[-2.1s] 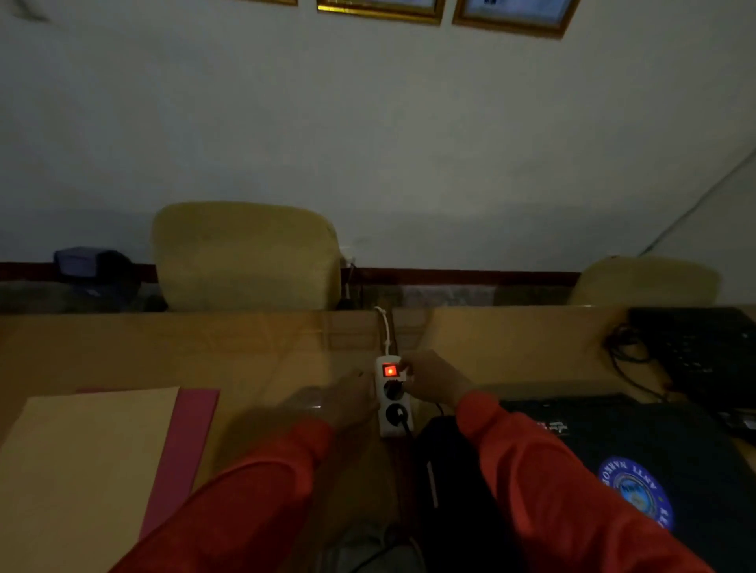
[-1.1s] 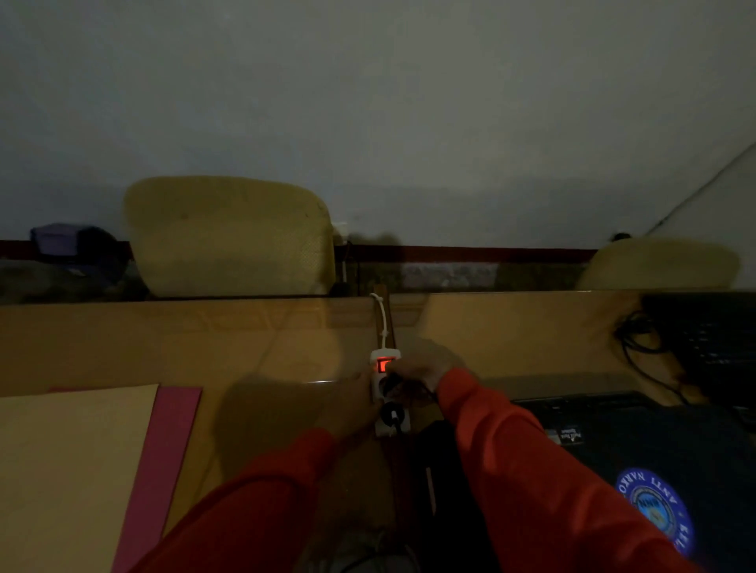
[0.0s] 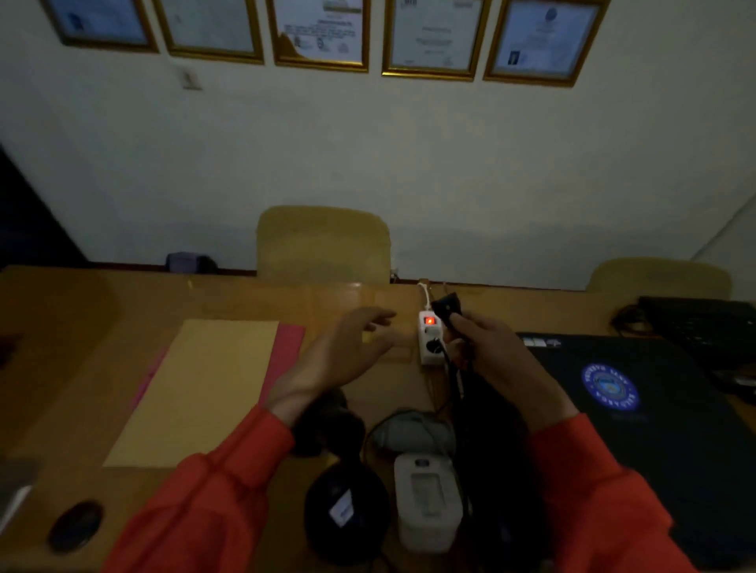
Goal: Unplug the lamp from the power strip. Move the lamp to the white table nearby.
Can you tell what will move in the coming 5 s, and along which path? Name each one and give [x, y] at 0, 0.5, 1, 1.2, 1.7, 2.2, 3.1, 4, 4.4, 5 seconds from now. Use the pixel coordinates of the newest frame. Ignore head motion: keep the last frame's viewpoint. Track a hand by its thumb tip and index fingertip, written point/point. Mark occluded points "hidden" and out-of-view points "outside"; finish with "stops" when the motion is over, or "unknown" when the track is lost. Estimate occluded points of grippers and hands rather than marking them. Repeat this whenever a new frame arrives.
black gooseneck desk lamp: [346, 467] [346, 467] [346, 467] [356, 474] [323, 481] outside hidden hidden hidden hidden
black two-pin lamp plug: [448, 311] [447, 429] [470, 461] [477, 463] [437, 456] [288, 404] hidden hidden hidden hidden
left hand: [394, 335]/[396, 309] [303, 504]/[309, 496] [373, 472]/[371, 452] [369, 457]/[394, 448] [310, 450]/[347, 447] outside/[138, 545] unknown
right hand: [449, 314]/[438, 322] [448, 435]/[434, 443] [468, 469]/[453, 479] [474, 472]/[461, 482] [438, 462]/[424, 481] [294, 406]/[269, 420] unknown

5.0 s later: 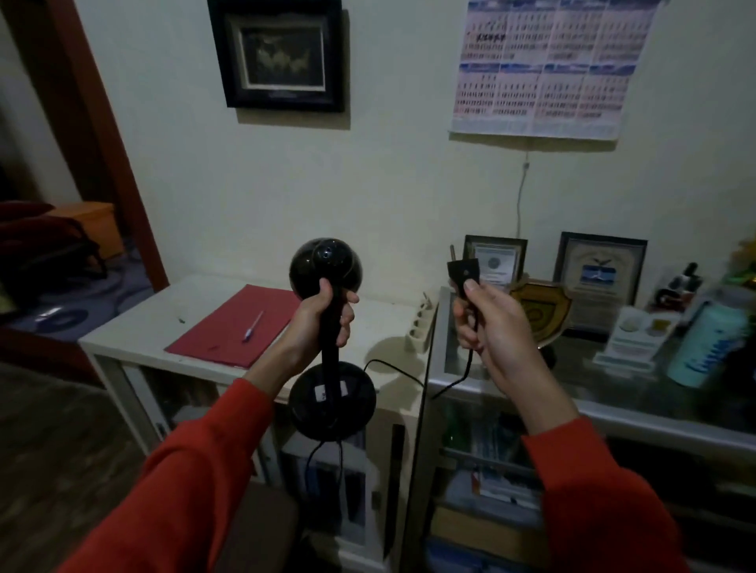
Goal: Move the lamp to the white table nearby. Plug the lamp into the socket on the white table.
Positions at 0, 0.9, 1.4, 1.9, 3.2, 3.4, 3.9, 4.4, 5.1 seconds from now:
black gooseneck desk lamp: [330, 337] [348, 294] [348, 301] stops
black two-pin lamp plug: [463, 275] [418, 237] [415, 247] [418, 275] [415, 329] stops
left hand: [326, 277]/[358, 303] [347, 252]/[367, 263] [350, 264]/[365, 278] [356, 314]/[353, 299] [399, 365]/[398, 352] [399, 365]/[399, 351] [399, 368]/[398, 355] [400, 355]/[403, 348] [339, 347]/[330, 333]
right hand: [463, 283]/[448, 288] [420, 242]/[408, 245] [418, 253]/[407, 255] [420, 279]/[409, 284] [412, 324]/[421, 322] [412, 326]/[421, 319] [415, 327]/[421, 320] [417, 327]/[420, 321] [339, 355]/[362, 329]

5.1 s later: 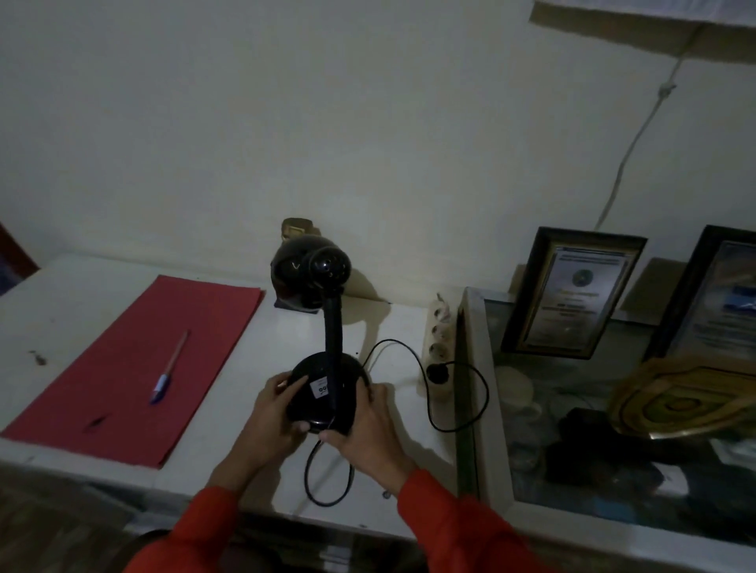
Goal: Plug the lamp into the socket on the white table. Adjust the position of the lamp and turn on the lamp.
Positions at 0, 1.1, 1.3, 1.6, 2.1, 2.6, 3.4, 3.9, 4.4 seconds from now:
black gooseneck desk lamp: [333, 331] [372, 286] [374, 282] [374, 269] [375, 261] stops
left hand: [319, 422]/[300, 380] [371, 383]/[343, 358] [363, 370]/[338, 350] [362, 358]/[338, 329] [365, 347]/[346, 323] [360, 342]/[349, 322] [343, 366]/[331, 340] stops
right hand: [320, 433]/[353, 374] [384, 319]/[384, 301] [389, 309]/[384, 296] [392, 293]/[386, 279] [392, 283]/[384, 261] [392, 280]/[385, 264] [353, 341]/[356, 307] [352, 341]/[355, 308] [352, 344]/[350, 310]

